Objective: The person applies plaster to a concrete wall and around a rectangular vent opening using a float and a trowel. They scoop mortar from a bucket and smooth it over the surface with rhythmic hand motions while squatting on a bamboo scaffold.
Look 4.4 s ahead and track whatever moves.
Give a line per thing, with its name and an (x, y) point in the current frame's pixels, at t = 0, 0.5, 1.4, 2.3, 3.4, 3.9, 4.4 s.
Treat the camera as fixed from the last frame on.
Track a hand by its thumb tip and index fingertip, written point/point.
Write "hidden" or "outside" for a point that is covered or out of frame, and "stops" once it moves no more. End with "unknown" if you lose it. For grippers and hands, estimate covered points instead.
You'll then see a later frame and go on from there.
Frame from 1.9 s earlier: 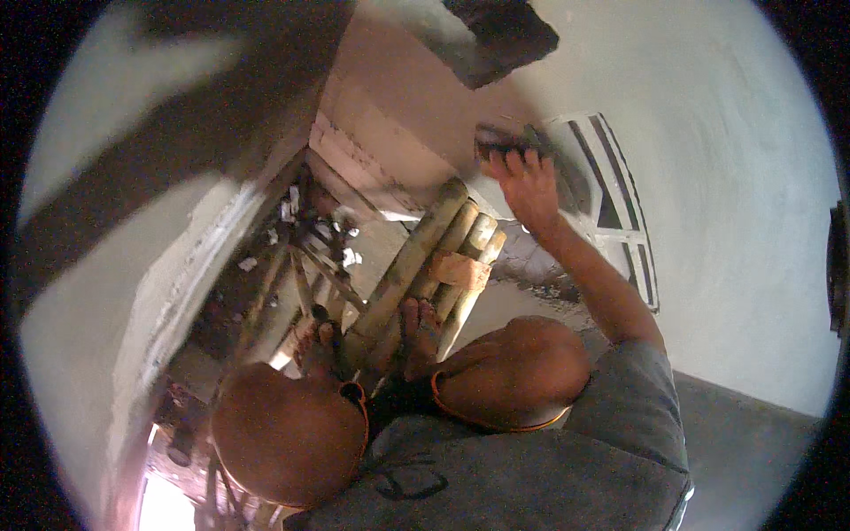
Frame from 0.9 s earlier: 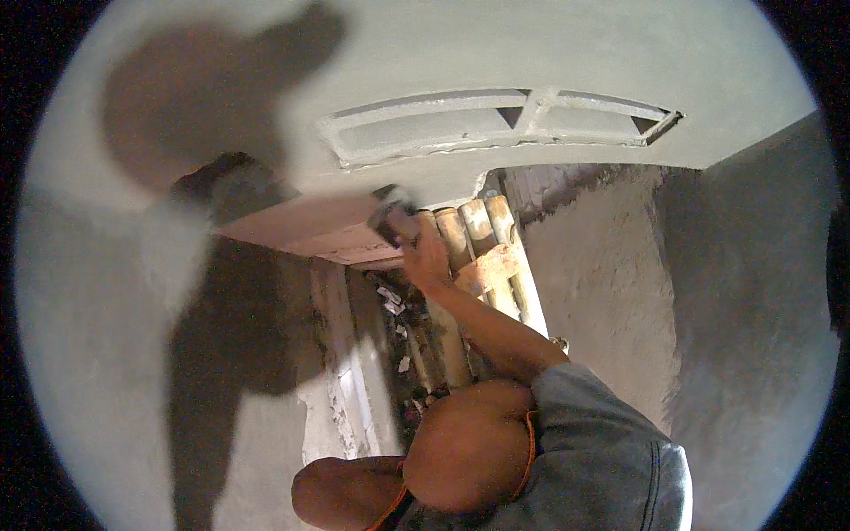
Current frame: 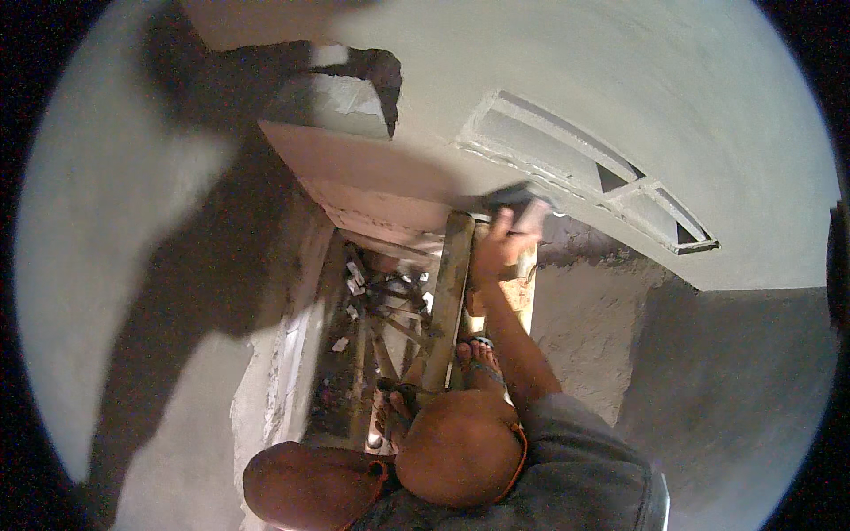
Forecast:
plastering float with wooden handle: (519, 208) (350, 276) (395, 326) (306, 432) outside outside outside
left hand: (500, 432)/(499, 420) (224, 426)/(213, 391) (382, 346)/(388, 330) (307, 449)/(309, 440) outside outside outside
right hand: (505, 213)/(533, 218) (360, 277)/(363, 254) (422, 331)/(410, 344) (415, 338)/(408, 327) (385, 262)/(379, 255) (346, 290)/(340, 282) (356, 291)/(353, 282)

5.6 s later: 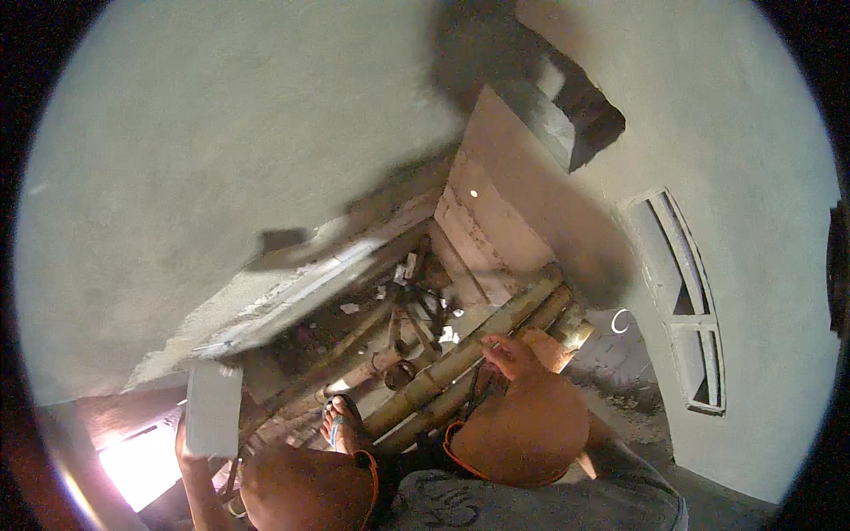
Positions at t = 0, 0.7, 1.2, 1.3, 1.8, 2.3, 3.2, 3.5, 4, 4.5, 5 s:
plastering float with wooden handle: (214, 409) (393, 198) (455, 155) (460, 154) (484, 133) (487, 180) (486, 140) (505, 133) (482, 127) (499, 140) (508, 162)
left hand: (201, 401)/(212, 391) (374, 188)/(381, 197) (449, 148)/(452, 153) (454, 147)/(452, 150) (484, 133)/(467, 135) (479, 181)/(477, 177) (478, 139)/(473, 137) (508, 139)/(493, 134) (482, 142)/(469, 128) (487, 158)/(480, 147) (500, 181)/(489, 174)
right hand: (483, 353)/(482, 343) (534, 343)/(524, 336) (662, 385)/(647, 361) (629, 386)/(623, 360) (610, 388)/(613, 374) (626, 389)/(631, 380) (608, 387)/(614, 379) (614, 397)/(614, 387) (608, 394)/(613, 382) (606, 391)/(612, 370) (601, 411)/(608, 396)

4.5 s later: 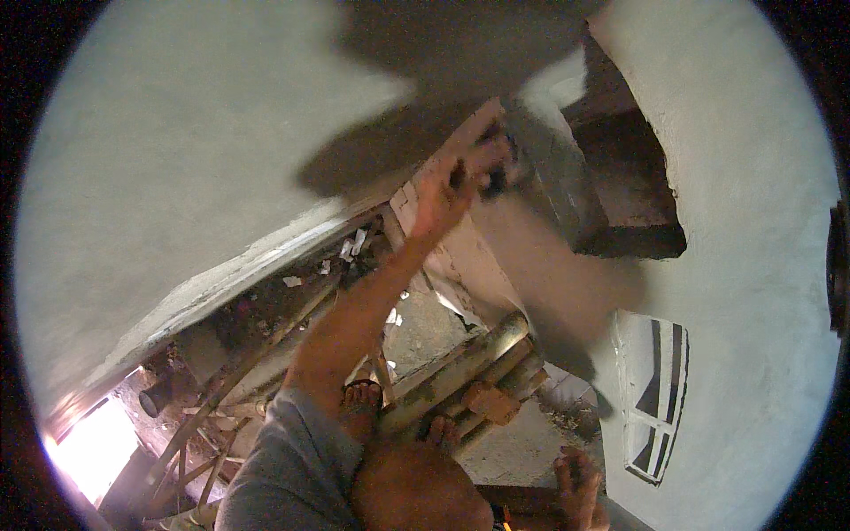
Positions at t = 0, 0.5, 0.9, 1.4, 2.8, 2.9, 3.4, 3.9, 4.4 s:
plastering float with wooden handle: (494, 161) (499, 194) (511, 237) (494, 195) (533, 322) (499, 259) (441, 188) (438, 185) (468, 161)
left hand: (473, 182)/(466, 166) (485, 217)/(472, 205) (488, 242)/(486, 216) (473, 215)/(467, 195) (521, 332)/(526, 310) (490, 272)/(483, 249) (434, 189)/(424, 173) (429, 185)/(424, 182) (454, 164)/(446, 149)
right hand: (561, 466)/(570, 443) (553, 475)/(561, 458) (553, 462)/(558, 449) (552, 471)/(557, 460) (551, 467)/(558, 454) (553, 469)/(559, 458) (542, 480)/(555, 461) (559, 462)/(547, 455) (544, 472)/(550, 457)

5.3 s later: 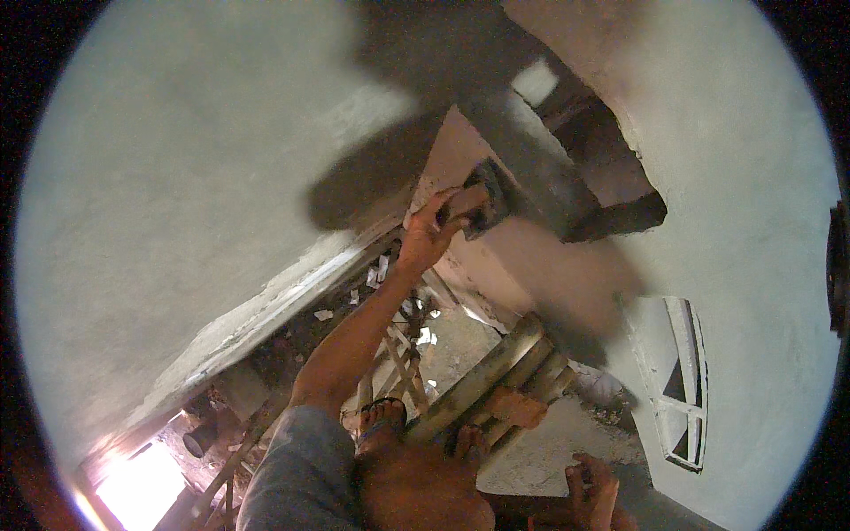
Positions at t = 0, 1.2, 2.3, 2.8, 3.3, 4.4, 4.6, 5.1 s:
plastering float with wooden handle: (478, 200) (472, 195) (559, 333) (561, 321) (512, 317) (456, 340) (445, 338) (475, 328)
left hand: (463, 212)/(450, 184) (465, 217)/(450, 188) (540, 336)/(536, 311) (548, 346)/(546, 315) (498, 342)/(491, 307) (449, 334)/(441, 317) (434, 330)/(425, 319) (475, 327)/(464, 299)
right hand: (573, 472)/(580, 458) (563, 476)/(569, 462) (562, 468)/(568, 455) (564, 478)/(570, 465) (536, 468)/(548, 456) (616, 513)/(617, 506) (596, 498)/(598, 489) (640, 520)/(647, 506)

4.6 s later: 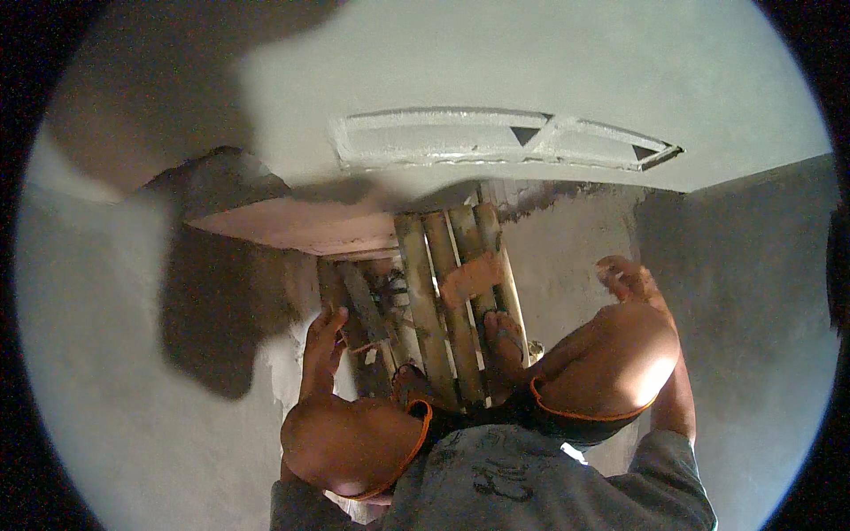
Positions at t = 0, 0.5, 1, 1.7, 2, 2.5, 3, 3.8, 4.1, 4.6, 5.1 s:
plastering float with wooden handle: (359, 305) (344, 287) (311, 255) (363, 199) (333, 162) (324, 106) (164, 140) (262, 34) (56, 169) hidden hidden
left hand: (340, 312)/(337, 310) (335, 289)/(323, 279) (321, 274)/(300, 268) (371, 217)/(340, 202) (342, 187)/(306, 173) (349, 150)/(294, 133) (177, 142)/(185, 139) (302, 103)/(217, 86) (68, 161)/(54, 176) unknown
right hand: (606, 276)/(604, 265) (643, 271)/(643, 246) (560, 274)/(561, 251) (564, 276)/(567, 253) (559, 274)/(562, 252) (560, 259)/(555, 241) (556, 253)/(553, 238) (538, 260)/(535, 242) (539, 256)/(539, 240) (492, 260)/(488, 244) (523, 260)/(517, 240)

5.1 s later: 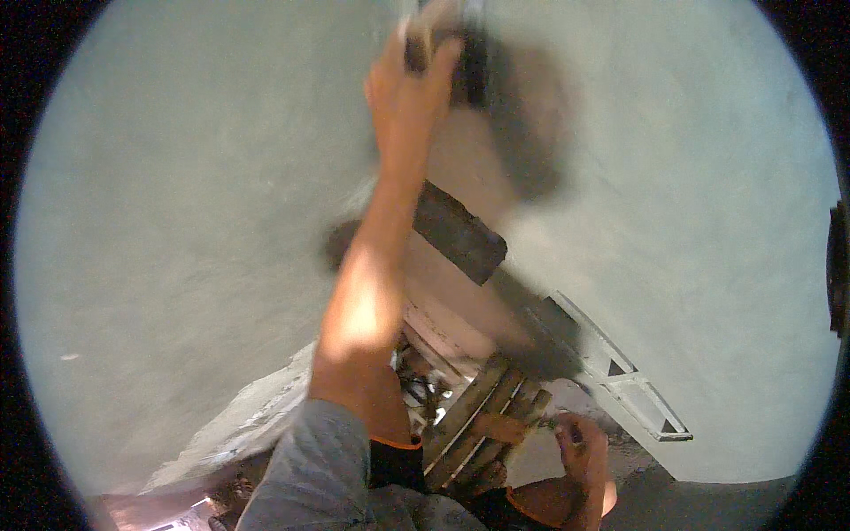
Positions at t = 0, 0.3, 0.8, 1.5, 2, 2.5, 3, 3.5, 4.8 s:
plastering float with wooden handle: (449, 48) (541, 270) (472, 196) (550, 265) (518, 251) (405, 177) (404, 147) (409, 70) (659, 410)
left hand: (464, 49)/(422, 30) (544, 271)/(508, 246) (466, 201)/(449, 198) (523, 271)/(509, 257) (502, 260)/(483, 225) (400, 191)/(382, 169) (403, 156)/(375, 136) (412, 73)/(368, 41) (641, 427)/(646, 397)
right hand: (561, 432)/(566, 420) (552, 434)/(558, 419) (569, 446)/(569, 430) (573, 442)/(585, 425) (576, 451)/(587, 434) (583, 447)/(591, 433) (581, 446)/(587, 434) (582, 453)/(592, 439) (590, 505)/(586, 496)

